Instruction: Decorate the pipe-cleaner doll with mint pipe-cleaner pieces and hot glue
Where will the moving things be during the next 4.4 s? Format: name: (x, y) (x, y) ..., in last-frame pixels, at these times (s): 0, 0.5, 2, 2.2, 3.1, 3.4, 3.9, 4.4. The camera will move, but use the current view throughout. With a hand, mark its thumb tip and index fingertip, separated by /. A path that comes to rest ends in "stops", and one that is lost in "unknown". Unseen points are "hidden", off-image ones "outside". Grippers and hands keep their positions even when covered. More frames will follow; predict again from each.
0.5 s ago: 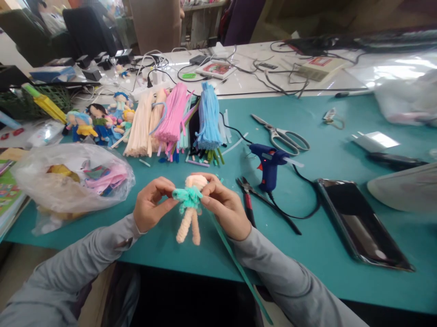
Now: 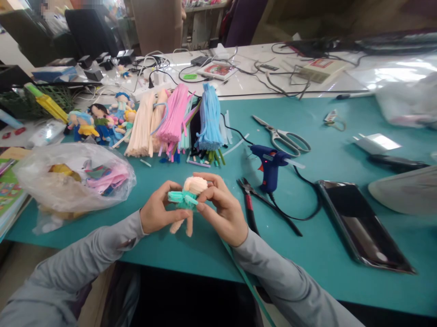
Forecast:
peach pipe-cleaner doll with mint top: (188, 200) (179, 189) (179, 193) (179, 191) (180, 192) (180, 194) (174, 182) (173, 182)
long mint pipe cleaner: (233, 256) (233, 247) (234, 254) (233, 254) (231, 254) (232, 256) (236, 260) (247, 270)
left hand: (191, 212)/(182, 193) (181, 196)/(183, 194) (185, 204)/(189, 192) (186, 202)/(187, 197) (179, 201)/(169, 212) (178, 200)/(164, 215) (176, 186)/(168, 192) (172, 184)/(165, 171)
right hand: (195, 200)/(198, 207) (204, 190)/(208, 198) (196, 204)/(199, 209) (195, 201)/(197, 206) (196, 203)/(197, 206) (195, 204)/(197, 206) (194, 218)/(193, 220) (199, 209)/(200, 213)

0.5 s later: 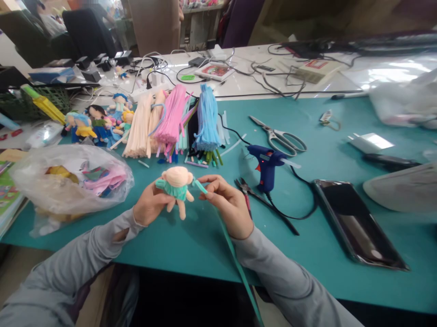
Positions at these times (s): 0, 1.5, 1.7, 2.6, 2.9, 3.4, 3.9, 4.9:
peach pipe-cleaner doll with mint top: (176, 190) (176, 193) (176, 192) (177, 193) (178, 194) (171, 183) (171, 183) (173, 180)
long mint pipe cleaner: (230, 247) (231, 254) (230, 254) (228, 254) (229, 256) (234, 260) (245, 270) (245, 265)
left hand: (178, 196)/(180, 194) (182, 205)/(187, 192) (184, 202)/(185, 197) (177, 201)/(167, 213) (176, 201)/(162, 216) (174, 187)/(166, 193) (170, 185)/(164, 172) (189, 176)/(189, 181)
right hand: (201, 191)/(206, 199) (193, 204)/(196, 209) (193, 202)/(195, 206) (193, 203)/(195, 206) (193, 205)/(194, 207) (192, 218)/(191, 220) (197, 210)/(198, 213) (208, 186)/(200, 184)

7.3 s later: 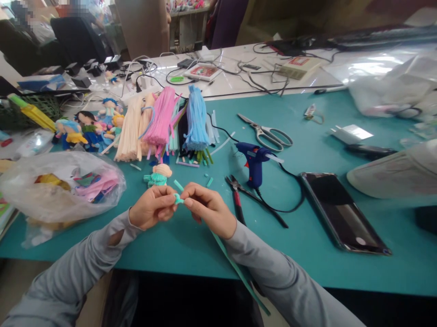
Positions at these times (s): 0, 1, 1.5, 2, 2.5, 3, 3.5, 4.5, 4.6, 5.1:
peach pipe-cleaner doll with mint top: (159, 180) (159, 180) (157, 183) (164, 183) (168, 187) (173, 191) stops
short curled mint pipe-cleaner piece: (178, 199) (182, 193) (181, 192) (182, 192) (186, 191) (183, 193) (182, 194) stops
left hand: (178, 194)/(172, 205) (169, 179)/(168, 187) (161, 182)/(155, 167) (168, 182)/(157, 162) (174, 190)/(162, 167) (177, 198)/(169, 173) (178, 199)/(171, 173) (178, 200)/(168, 173) stops
right hand: (183, 198)/(182, 202) (183, 192)/(188, 199) (185, 194)/(185, 200) (187, 193)/(188, 199) (186, 193)/(188, 194) (184, 193)/(183, 192) (184, 194)/(182, 189) (181, 198)/(180, 193) (181, 197)/(180, 193) (183, 198)/(185, 197)

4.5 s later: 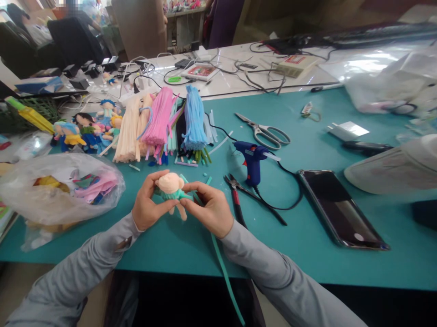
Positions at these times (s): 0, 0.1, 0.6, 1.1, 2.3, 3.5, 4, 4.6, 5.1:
left hand: (177, 200)/(167, 173) (177, 200)/(167, 173) (178, 200)/(167, 175) (176, 195)/(163, 172) (173, 192)/(158, 171) (175, 197)/(161, 174) (176, 199)/(164, 175) stops
right hand: (180, 198)/(179, 192) (180, 197)/(179, 193) (182, 198)/(184, 197) (183, 196)/(186, 198) (181, 187)/(183, 188) (177, 194)/(177, 189) (179, 195)/(182, 199) (184, 193)/(179, 194) (182, 195)/(186, 199)

